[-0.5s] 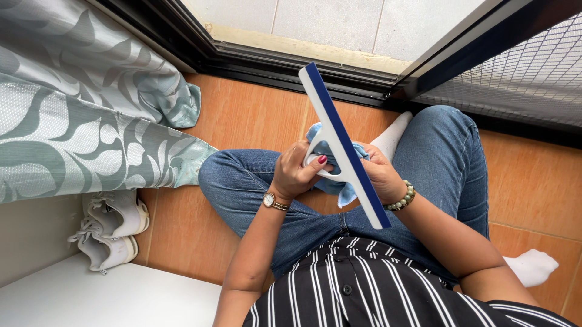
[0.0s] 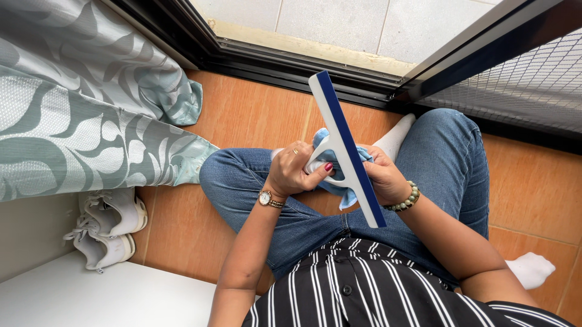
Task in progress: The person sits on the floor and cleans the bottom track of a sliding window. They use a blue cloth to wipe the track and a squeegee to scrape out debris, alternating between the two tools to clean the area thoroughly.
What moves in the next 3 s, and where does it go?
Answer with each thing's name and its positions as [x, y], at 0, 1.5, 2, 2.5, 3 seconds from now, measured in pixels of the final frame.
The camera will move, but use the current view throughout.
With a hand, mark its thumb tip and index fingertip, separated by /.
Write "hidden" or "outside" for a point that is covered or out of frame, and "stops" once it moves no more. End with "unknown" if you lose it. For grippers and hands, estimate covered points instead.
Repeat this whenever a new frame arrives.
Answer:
white and blue squeegee: [341, 153] [125, 87] [121, 83] [141, 82] [138, 85]
blue cloth: [338, 171] [227, 58] [285, 73] [243, 63] [368, 94]
left hand: [325, 165]/[328, 165] [146, 93]/[113, 98] [138, 87]/[111, 89] [144, 82]/[117, 82] [137, 85]/[114, 88]
right hand: [349, 166]/[340, 162] [210, 66]/[201, 61] [273, 87]/[265, 81] [234, 79]/[218, 62] [354, 115]/[345, 99]

